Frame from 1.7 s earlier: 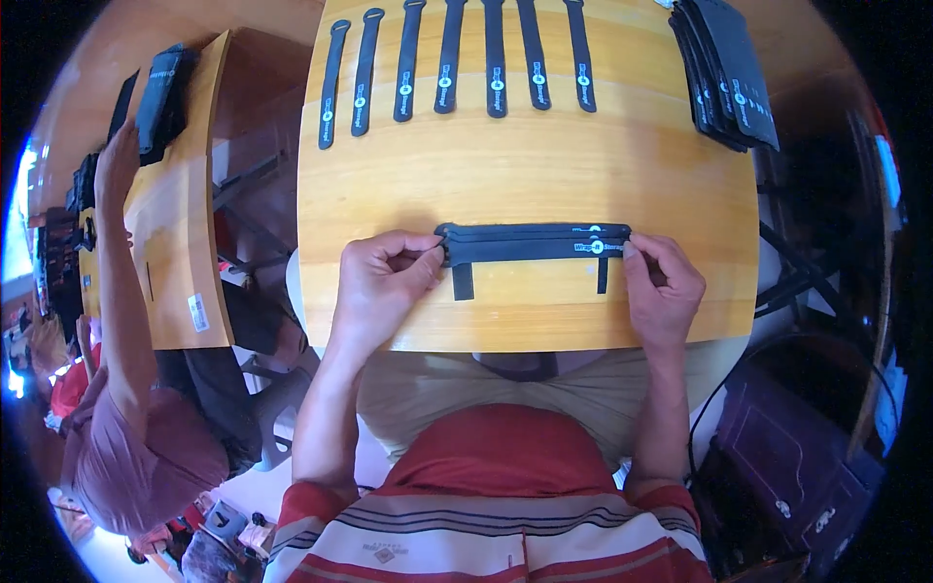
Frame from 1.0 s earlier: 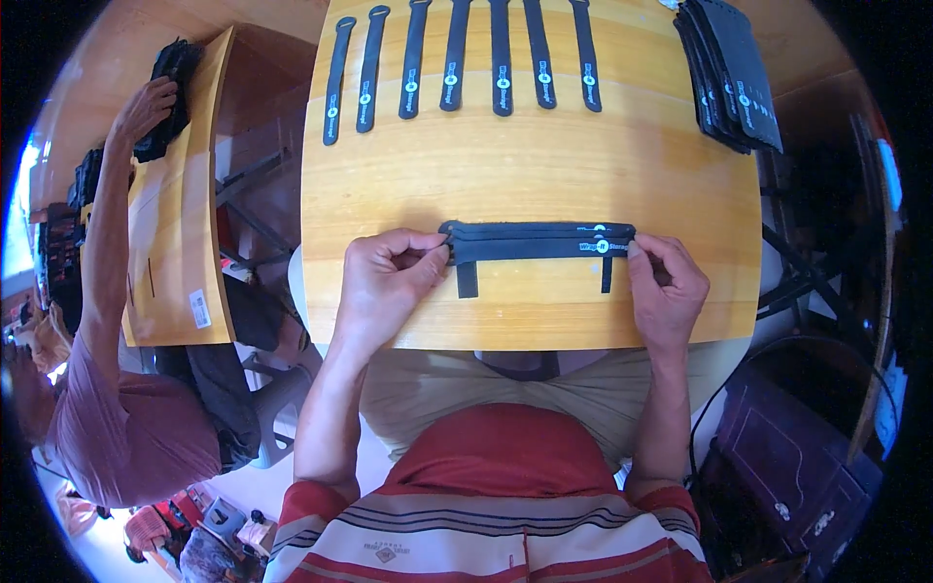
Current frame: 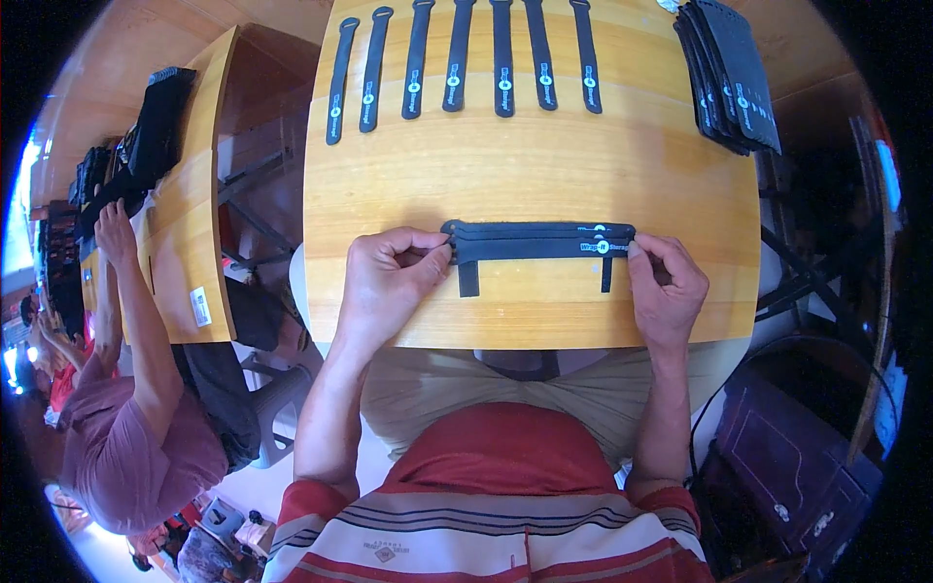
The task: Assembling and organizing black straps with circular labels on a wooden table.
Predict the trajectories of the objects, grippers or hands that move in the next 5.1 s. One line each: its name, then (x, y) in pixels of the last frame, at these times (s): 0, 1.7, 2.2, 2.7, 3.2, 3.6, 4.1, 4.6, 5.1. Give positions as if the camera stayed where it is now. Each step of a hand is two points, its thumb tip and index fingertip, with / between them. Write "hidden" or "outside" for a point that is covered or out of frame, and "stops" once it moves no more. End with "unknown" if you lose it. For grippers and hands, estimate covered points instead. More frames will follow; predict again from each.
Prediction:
black strap with circular label: (539, 249) (540, 249) (540, 249) (538, 247) (538, 246) (538, 241) (535, 235) (537, 231) (528, 232)
left hand: (445, 251)/(449, 243) (441, 250)/(443, 247) (442, 250)/(444, 247) (442, 250)/(444, 247) (442, 250)/(445, 247) (441, 245)/(442, 243) (440, 239)/(438, 235) (442, 245)/(449, 228) (510, 293)/(501, 232)
right hand: (635, 249)/(637, 242) (633, 249)/(636, 242) (633, 248)/(636, 241) (633, 248)/(635, 242) (630, 249)/(633, 241) (630, 245)/(631, 238) (630, 239)/(626, 231) (628, 235)/(627, 230) (528, 288)/(539, 241)

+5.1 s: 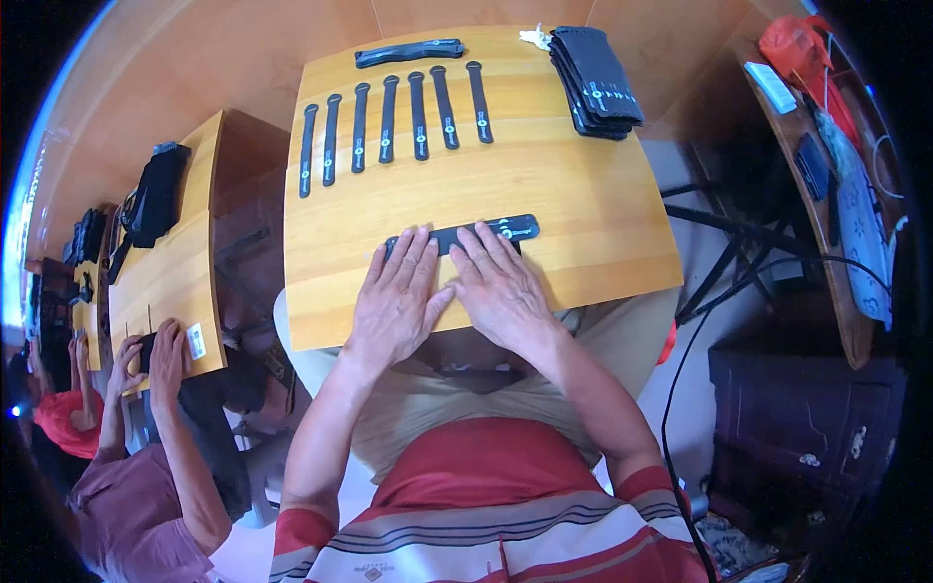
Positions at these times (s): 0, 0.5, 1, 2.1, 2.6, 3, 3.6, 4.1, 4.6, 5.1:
black strap with circular label: (480, 101) (480, 101) (480, 101) (539, 125) (550, 130) (552, 139) (622, 219) (628, 235) (537, 322) (466, 284)
black strap with circular label: (443, 106) (443, 106) (443, 106) (443, 106) (488, 106) (481, 108) (482, 108) (473, 116) stops
left hand: (446, 290)/(431, 243) (415, 297)/(400, 246) (407, 302)/(377, 253) (436, 235)/(420, 197) (489, 148)/(471, 118) (492, 147)/(471, 120) (491, 147)/(469, 118) (503, 163)/(490, 130) (526, 258)/(540, 235) (390, 285)/(382, 263)
right hand: (461, 285)/(463, 247) (492, 279)/(505, 235) (501, 242)/(508, 209) (558, 157)/(566, 162) (561, 179)/(570, 182) (566, 195)/(574, 199) (651, 259)/(657, 261) (645, 288)/(651, 286) (572, 380)/(578, 378) (552, 282)/(554, 273)

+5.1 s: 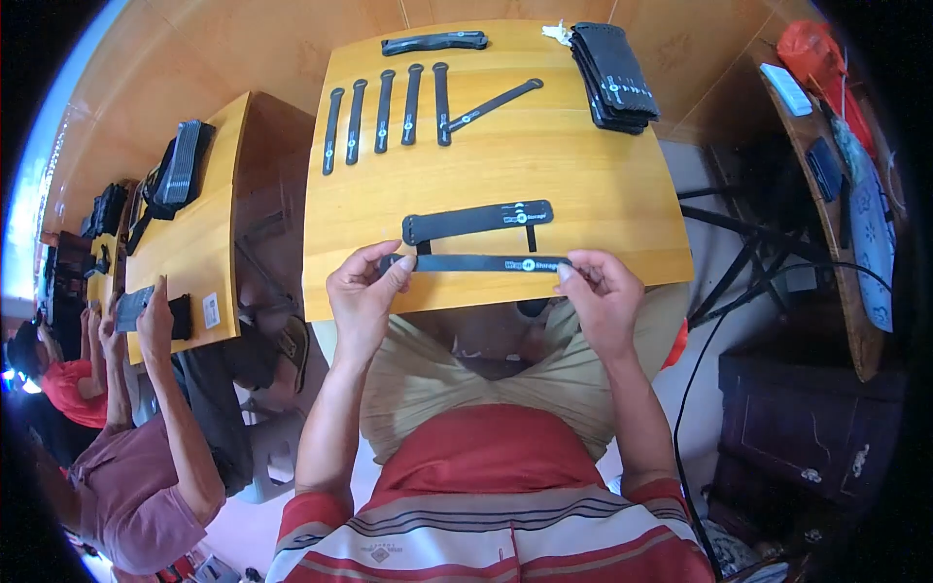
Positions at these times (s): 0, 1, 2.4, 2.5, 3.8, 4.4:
black strap with circular label: (478, 264) (479, 240) stops
right hand: (564, 268)/(566, 260) (560, 232)/(560, 224) stops

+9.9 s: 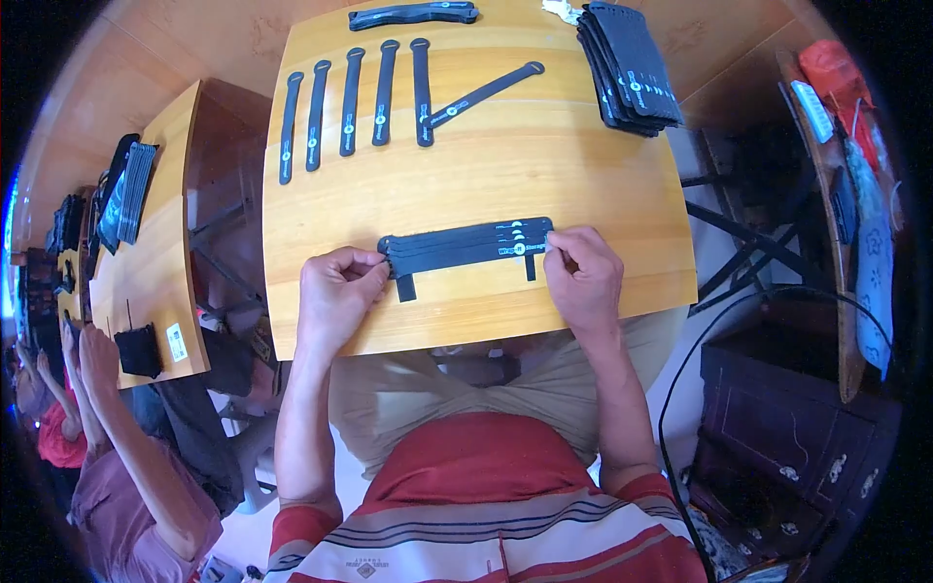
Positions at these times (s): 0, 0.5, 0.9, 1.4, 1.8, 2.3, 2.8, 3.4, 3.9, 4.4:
black strap with circular label: (484, 92) (484, 92) (484, 92) (484, 92) (490, 90) (487, 88) (500, 108) (475, 124) (517, 46) (606, 215)
left hand: (384, 266)/(384, 266) (383, 265)/(380, 258) (460, 302)/(444, 250) (408, 313)/(396, 257) (417, 315)/(396, 255) (447, 190)/(424, 146) (445, 184)/(421, 145) (446, 181)/(425, 143) (445, 182)/(426, 146) (451, 166)/(436, 132)
right hand: (555, 247)/(553, 238) (551, 248)/(556, 243) (479, 287)/(487, 243) (506, 270)/(508, 235) (462, 136)/(459, 113) (448, 134)/(445, 116) (444, 133)/(446, 118) (451, 121)/(444, 112) (502, 39)/(497, 29) (588, 137)/(584, 128)

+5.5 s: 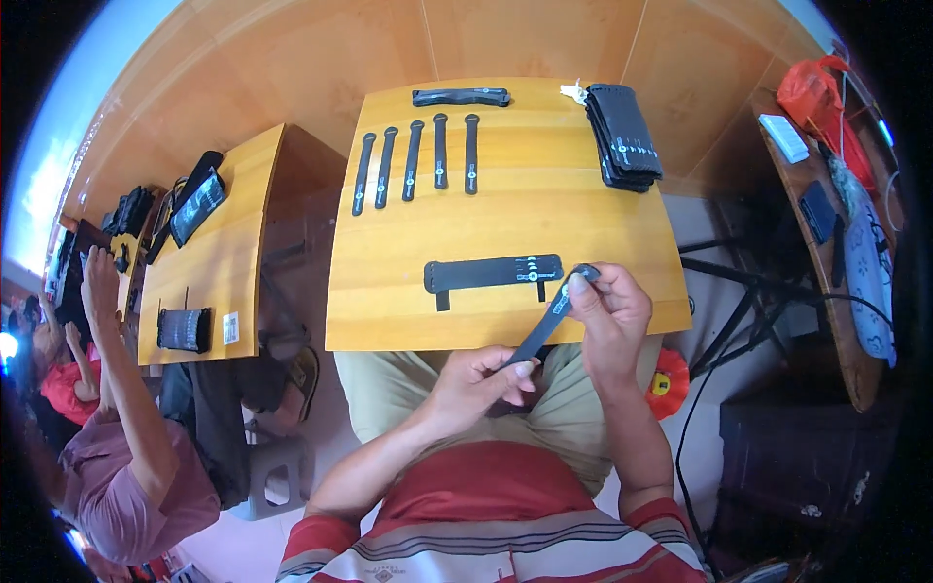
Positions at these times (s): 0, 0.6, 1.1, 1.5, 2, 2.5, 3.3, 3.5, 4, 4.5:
black strap with circular label: (545, 326) (505, 314) (497, 294) stops
left hand: (524, 369)/(533, 364) (433, 330)/(438, 333) (429, 298)/(431, 300) stops

